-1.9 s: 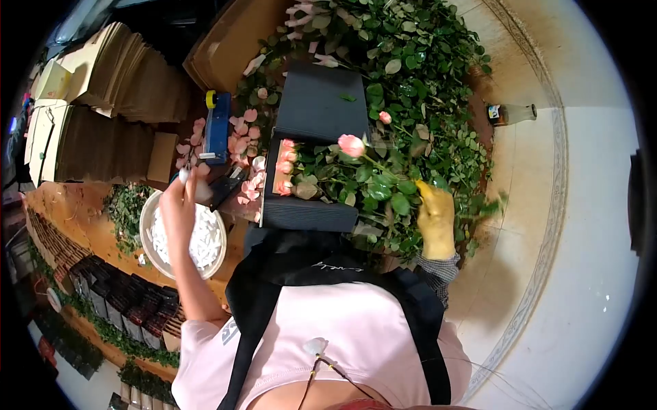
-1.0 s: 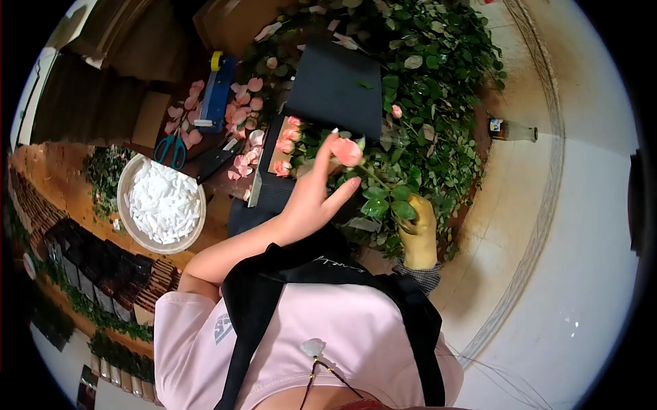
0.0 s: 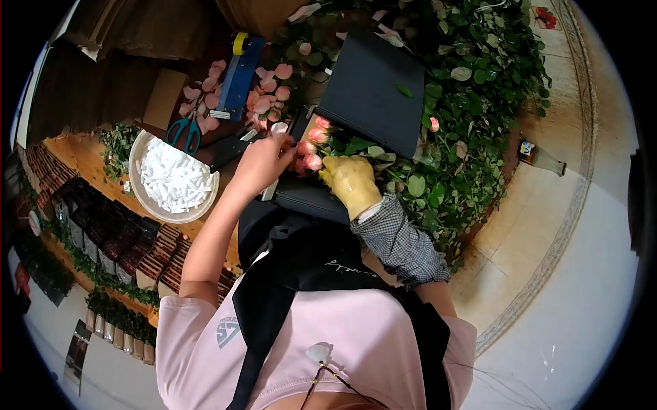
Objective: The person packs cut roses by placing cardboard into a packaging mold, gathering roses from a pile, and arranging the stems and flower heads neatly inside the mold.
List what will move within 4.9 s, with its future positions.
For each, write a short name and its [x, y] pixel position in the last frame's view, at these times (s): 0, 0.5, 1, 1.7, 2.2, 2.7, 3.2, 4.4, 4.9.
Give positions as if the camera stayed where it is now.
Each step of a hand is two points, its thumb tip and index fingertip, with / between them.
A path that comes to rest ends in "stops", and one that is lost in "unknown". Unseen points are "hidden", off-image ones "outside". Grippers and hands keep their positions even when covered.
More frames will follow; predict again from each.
black corrugated wrapping sheet: [361, 119] [361, 119] [361, 119] [361, 119] [361, 119] [361, 119] [361, 119] [344, 192] [333, 181]
left hand: [296, 152]/[290, 148] [306, 146]/[306, 140] [286, 149]/[292, 143] [312, 170]/[311, 164] [325, 179]/[317, 170] [327, 172]/[320, 161] [328, 171]/[321, 159] [304, 181]/[305, 156] [176, 103]/[161, 92]
right hand: [323, 171]/[330, 165] [319, 167]/[328, 166] [308, 179]/[320, 166] [319, 171]/[321, 174] [327, 143]/[336, 143] [334, 152]/[331, 138] [334, 143]/[334, 128] [335, 161]/[332, 132] [323, 174]/[327, 136]

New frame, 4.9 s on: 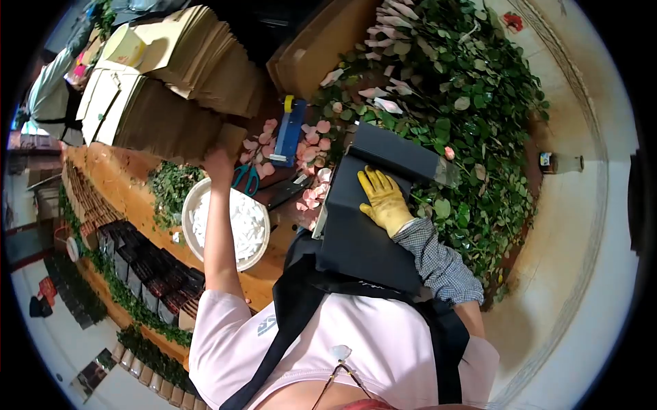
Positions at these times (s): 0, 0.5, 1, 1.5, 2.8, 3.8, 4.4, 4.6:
black corrugated wrapping sheet: [372, 210] [373, 211] [380, 212] [378, 183] [391, 185] [393, 173] stops
small brown cardboard piece: [230, 141] [240, 150] [359, 187] [359, 187] [366, 181] [368, 174] stops
rose with white net sleeve: hidden hidden hidden hidden [452, 62] [407, 230] [409, 224] [409, 224]
white foam net sleeve: hidden hidden hidden hidden [392, 38] [365, 202] [363, 208] [363, 208]
left hand: [235, 154]/[222, 143] [250, 169]/[229, 147] [352, 186]/[337, 181] [362, 252]/[360, 234] [364, 209]/[356, 203] [362, 209]/[367, 198] [359, 216]/[360, 207] [364, 214]/[364, 203]
right hand: [363, 205]/[363, 173] [363, 206]/[363, 173] [373, 196]/[379, 171] [349, 212]/[360, 170] [472, 72]/[470, 70] [432, 243]/[431, 241] [503, 39]/[512, 29] [478, 41]/[491, 36]

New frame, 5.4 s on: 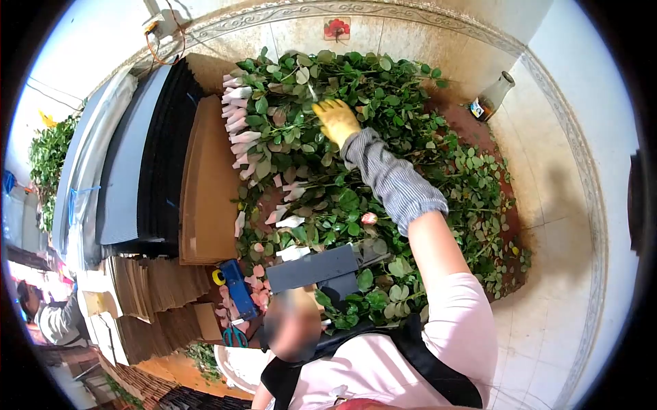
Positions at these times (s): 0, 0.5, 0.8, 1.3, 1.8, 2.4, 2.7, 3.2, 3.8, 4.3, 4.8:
rose with white net sleeve: hidden [317, 137] [273, 122] [370, 172] [362, 286] [359, 288] [375, 279] [408, 243] stops
rose with white net sleeve: hidden hidden hidden hidden hidden hidden hidden [352, 179] [362, 191] [354, 290] [349, 289]
rose with white net sleeve: hidden hidden hidden hidden hidden hidden hidden hidden hidden [382, 260] [354, 245]
white foam net sleeve: hidden hidden hidden hidden hidden hidden hidden hidden [277, 210] [301, 294] [298, 292]
white foam net sleeve: hidden hidden hidden hidden hidden hidden hidden hidden hidden [361, 220] [300, 241]
left hand: [311, 318]/[314, 318] [295, 308]/[302, 308] [317, 320]/[319, 316] [321, 324]/[318, 315] [319, 322]/[316, 315] [315, 318]/[313, 312] [312, 317]/[313, 314] [316, 320]/[314, 315] [318, 320]/[313, 314] [318, 324]/[313, 318] [316, 322]/[313, 311]
right hand: [323, 125]/[315, 108] [337, 133]/[336, 137] [296, 127]/[284, 125] [386, 174]/[368, 167] [382, 292]/[371, 285] [389, 295]/[372, 286] [406, 283]/[399, 265] [358, 182]/[354, 174] [399, 190]/[397, 179] [406, 283]/[404, 275] [367, 289]/[359, 275]

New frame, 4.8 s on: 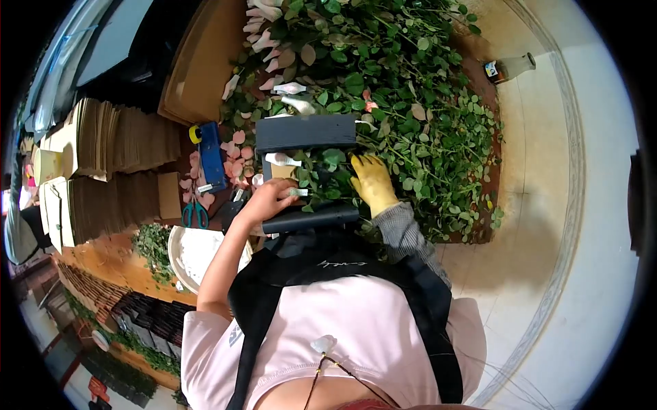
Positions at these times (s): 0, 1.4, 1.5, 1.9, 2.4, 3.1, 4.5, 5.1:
rose with white net sleeve: [337, 168] [341, 191] [339, 196] [338, 187] hidden hidden hidden hidden
rose with white net sleeve: [354, 123] [369, 165] [366, 166] [366, 202] [340, 193] [340, 193] hidden hidden
rose with white net sleeve: hidden hidden hidden hidden hidden hidden [368, 154] [342, 175]
white foam net sleeve: [281, 160] [291, 191] [290, 192] [287, 182] hidden hidden hidden hidden
white foam net sleeve: [299, 105] [320, 107] [305, 120] [286, 233] hidden hidden hidden hidden
left hand: [294, 198]/[293, 186] [294, 203]/[297, 184] [294, 205]/[297, 183] [285, 194]/[292, 176] [284, 192]/[295, 178] [284, 197]/[292, 169] [288, 198]/[286, 176] [285, 198]/[287, 174]
right hand: [356, 174]/[352, 155] [392, 192]/[393, 181] [398, 190]/[397, 176] [414, 196]/[404, 189] [387, 196]/[389, 176] [387, 188]/[388, 176] [423, 146]/[413, 138] [385, 181]/[385, 185]

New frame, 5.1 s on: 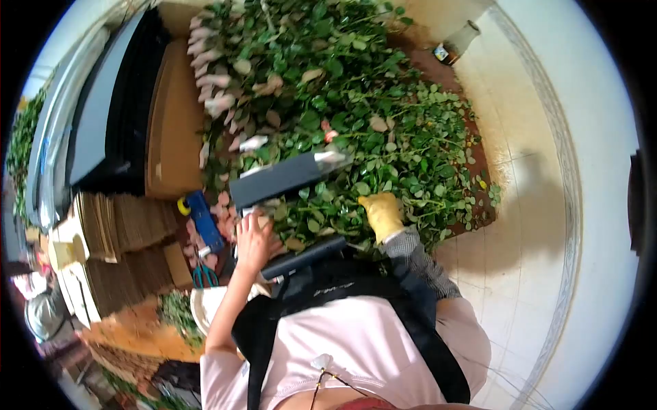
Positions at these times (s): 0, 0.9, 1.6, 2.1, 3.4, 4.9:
rose with white net sleeve: hidden [290, 86] [406, 137] [400, 176] stops
rose with white net sleeve: hidden hidden hidden hidden [319, 207] [330, 197]
right hand: [364, 201]/[366, 204] [303, 84]/[300, 75] [429, 125]/[423, 118] [319, 88]/[318, 72] [357, 193]/[352, 188] [365, 202]/[365, 206]

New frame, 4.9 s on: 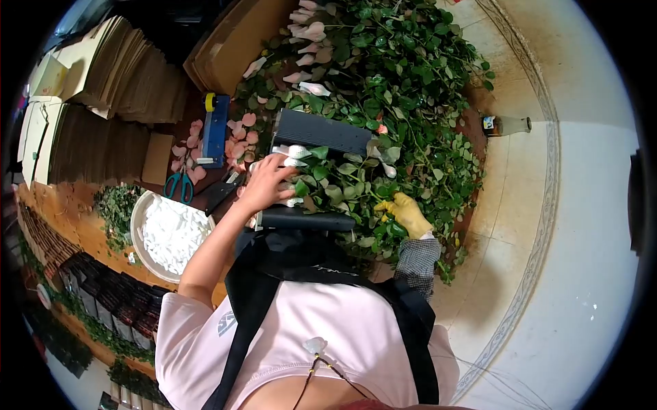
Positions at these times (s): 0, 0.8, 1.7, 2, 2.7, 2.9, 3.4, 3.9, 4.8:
rose with white net sleeve: [354, 179] [339, 182] [339, 167] stops
white foam net sleeve: [292, 202] hidden [283, 198] [231, 183] hidden hidden hidden hidden hidden
white foam net sleeve: hidden hidden [284, 186] [284, 186] [254, 159] [241, 180] hidden hidden hidden
white foam net sleeve: hidden hidden [288, 171] [288, 171] [288, 171] [288, 171] [288, 171] [245, 168] hidden
left hand: [290, 191]/[293, 171] [287, 190]/[292, 169] [274, 193]/[269, 195] [241, 170]/[240, 177] [244, 164]/[251, 170] [255, 174]/[251, 179] [245, 159]/[241, 168] [228, 166]/[229, 167] [288, 165]/[280, 164]
right hand: [384, 202]/[380, 205] [373, 196]/[384, 190] [298, 202]/[302, 198] [298, 198]/[299, 193] [305, 193]/[311, 188] [299, 193]/[302, 184] [305, 183]/[312, 178] [307, 184]/[310, 173] [312, 166]/[322, 163]

